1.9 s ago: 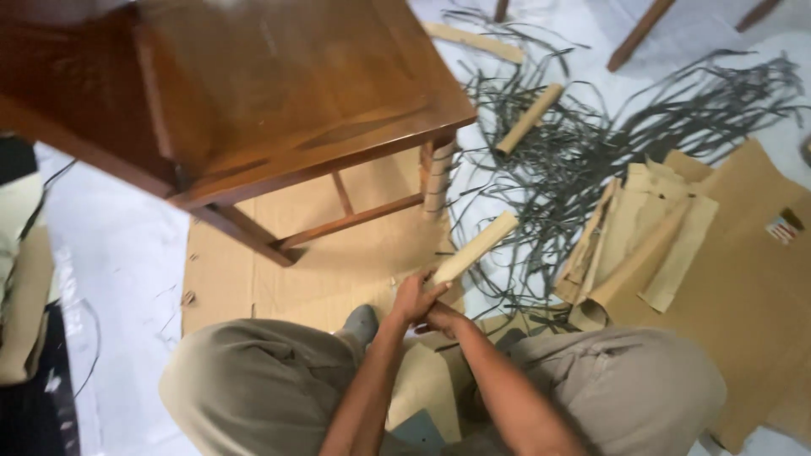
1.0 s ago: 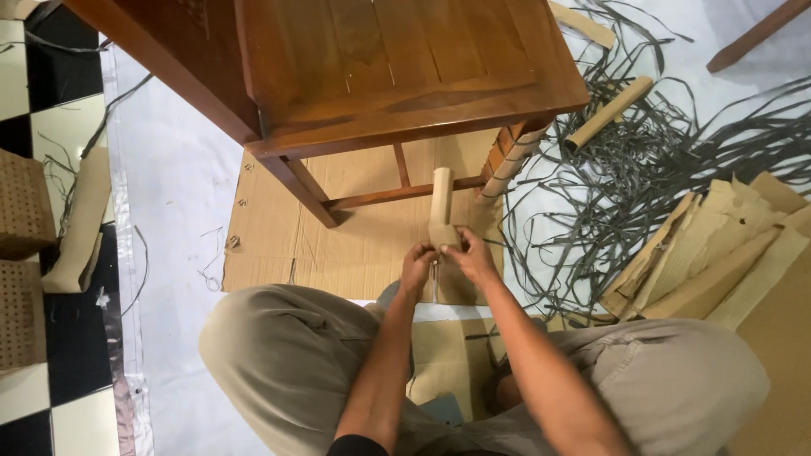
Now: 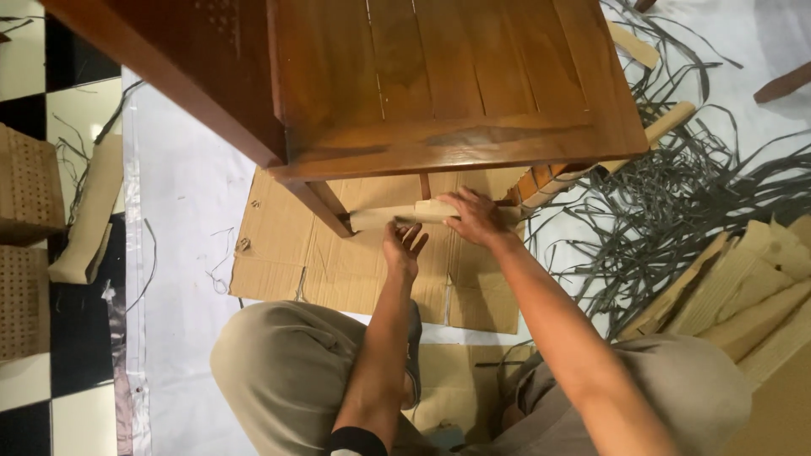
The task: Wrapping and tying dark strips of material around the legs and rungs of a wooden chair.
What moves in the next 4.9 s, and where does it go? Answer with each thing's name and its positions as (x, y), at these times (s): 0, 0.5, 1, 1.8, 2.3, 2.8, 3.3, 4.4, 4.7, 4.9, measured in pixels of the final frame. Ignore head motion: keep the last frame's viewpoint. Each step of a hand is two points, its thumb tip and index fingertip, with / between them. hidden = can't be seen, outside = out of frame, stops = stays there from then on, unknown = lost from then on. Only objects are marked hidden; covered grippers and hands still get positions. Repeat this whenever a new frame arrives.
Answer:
dark tying strip: hidden hidden hidden hidden (554, 353) (546, 349) (553, 334) (498, 278) (471, 264) (461, 268)
left hand: (394, 220)/(400, 223) (385, 210)/(380, 213) (414, 232)/(414, 239) (535, 326)/(529, 321) (543, 334)/(535, 326) (543, 338)/(538, 330) (556, 328)/(547, 331) (502, 276)/(498, 271) (471, 267)/(469, 265) (458, 263)/(457, 262)
right hand: (446, 219)/(441, 199) (445, 219)/(442, 191) (482, 251)/(486, 229) (553, 342)/(561, 337) (559, 351)/(559, 346) (554, 360)/(554, 355) (560, 339)/(556, 339) (491, 285)/(493, 275) (480, 274)/(480, 275) (468, 277)/(469, 277)

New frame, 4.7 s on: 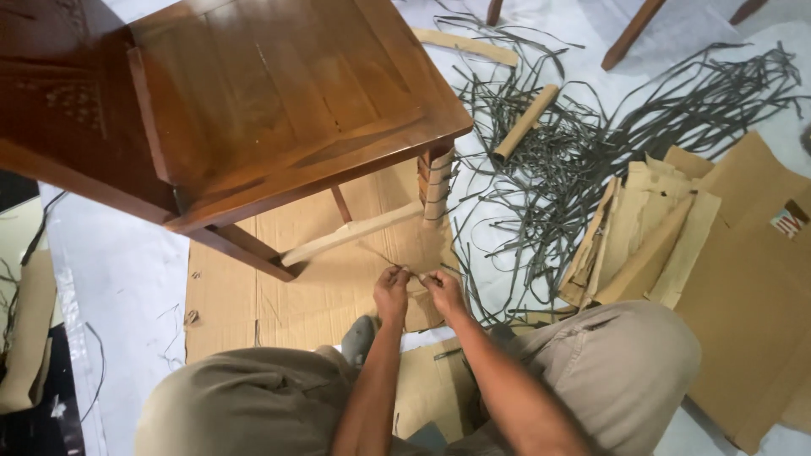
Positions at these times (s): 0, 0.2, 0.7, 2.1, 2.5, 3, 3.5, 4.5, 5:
dark tying strip: (408, 271) (399, 277) (409, 278) (430, 238) (419, 228) (415, 229) (421, 224) (407, 217) (422, 214)
left hand: (406, 273)/(405, 272) (393, 272)/(392, 272) (405, 269)/(405, 270) (415, 226)/(406, 218) (416, 220)/(410, 213) (418, 206)/(416, 208) (417, 205)/(416, 206) (414, 222)/(414, 215) (422, 215)/(419, 213)
right hand: (420, 278)/(422, 279) (408, 283)/(411, 283) (417, 284)/(419, 282) (438, 242)/(434, 241) (427, 226)/(425, 226) (422, 225)/(418, 221) (424, 229)/(421, 231) (411, 200)/(407, 208) (438, 230)/(432, 229)

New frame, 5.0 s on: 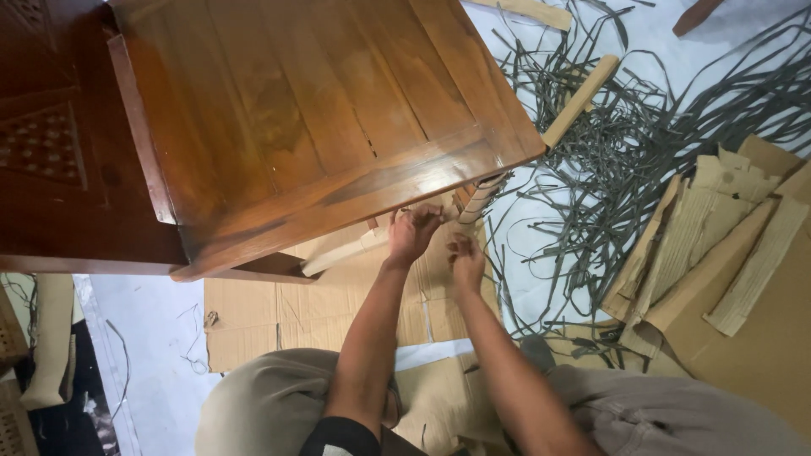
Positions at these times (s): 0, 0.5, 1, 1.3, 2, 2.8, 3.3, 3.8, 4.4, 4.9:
right hand: (461, 236)/(455, 235) (431, 232)/(438, 213) (437, 231)/(438, 236) (442, 236)/(443, 235) (442, 249)/(440, 231) (441, 228)/(441, 226) (445, 228)/(445, 224) (443, 228)/(446, 224) (438, 232)/(437, 234) (441, 221)/(445, 224)

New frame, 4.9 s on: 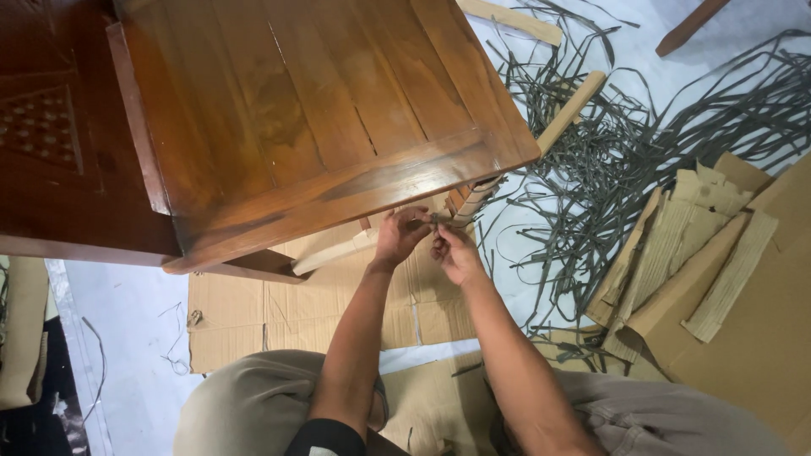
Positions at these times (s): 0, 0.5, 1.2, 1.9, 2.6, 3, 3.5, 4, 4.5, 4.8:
left hand: (430, 229)/(427, 223) (434, 224)/(427, 224) (422, 207)/(420, 212) (416, 207)/(419, 214) (426, 209)/(423, 215) (430, 211)/(427, 216) (431, 221)/(432, 215) stops
right hand: (437, 224)/(441, 227) (440, 223)/(444, 226) (443, 235)/(443, 231) (447, 240)/(443, 233) (438, 223)/(441, 222) stops

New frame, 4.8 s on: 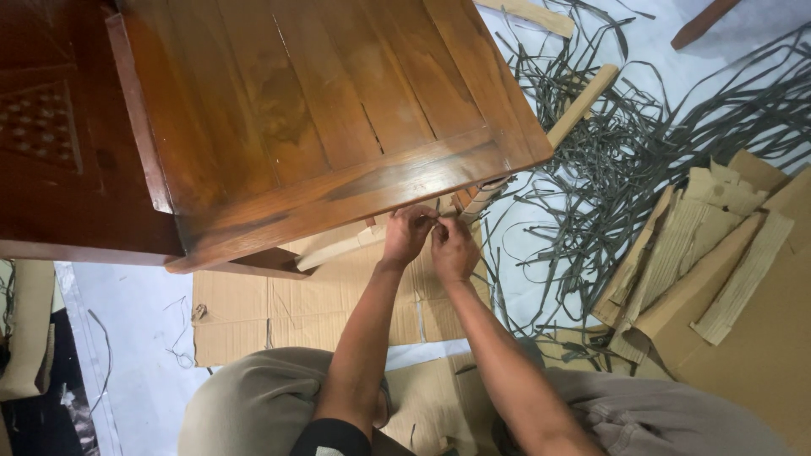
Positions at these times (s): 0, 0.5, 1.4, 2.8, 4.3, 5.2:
dark tying strip: hidden hidden hidden hidden (528, 268) (514, 297)
left hand: (436, 222)/(434, 219) (433, 220)/(429, 215) (434, 223)/(436, 220) (439, 217)/(429, 220) (526, 271)/(526, 267) (518, 256)/(524, 255)
right hand: (440, 227)/(439, 221) (438, 223)/(438, 220) (439, 225)/(436, 224) (458, 247)/(460, 238) (546, 270)/(545, 263) (524, 306)/(508, 315)

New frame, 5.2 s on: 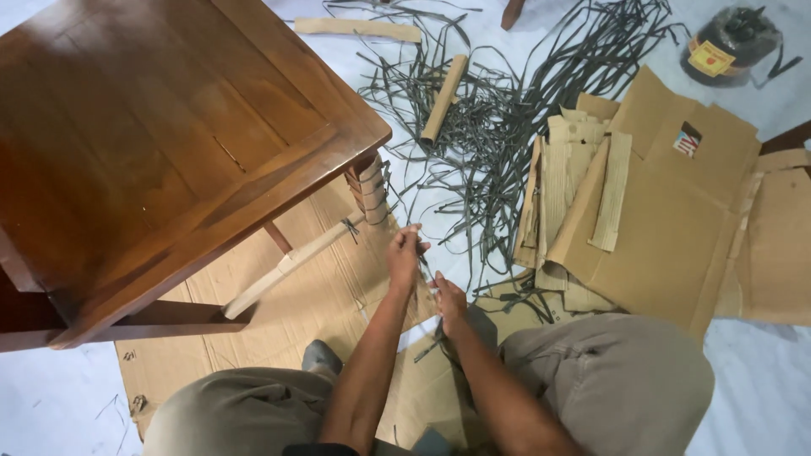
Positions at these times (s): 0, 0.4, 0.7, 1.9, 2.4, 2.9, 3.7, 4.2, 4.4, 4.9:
folded cardboard sleeve: (293, 260) (293, 260) (293, 260) (282, 251) (282, 250) (277, 249) (272, 251) (277, 249) stops
dark tying strip: (426, 267) (408, 280) (380, 267) (327, 280) (318, 271) (305, 251) (287, 233) (286, 232) (291, 233) (296, 237)
left hand: (413, 229)/(419, 227) (386, 239)/(388, 241) (366, 268)/(368, 271) (289, 246)/(283, 235) (287, 238)/(284, 236) (281, 237)/(274, 240) (282, 240)/(281, 240) (283, 238)/(284, 239) (289, 241)/(286, 237) (291, 241)/(287, 237)
right hand: (438, 272)/(430, 286) (437, 299)/(437, 307) (389, 279)/(390, 280) (319, 268)/(319, 267) (303, 247)/(305, 246) (307, 248)/(308, 247) (285, 215)/(291, 228) (295, 199)/(292, 212) (316, 224)/(313, 242) (297, 248)/(300, 246)

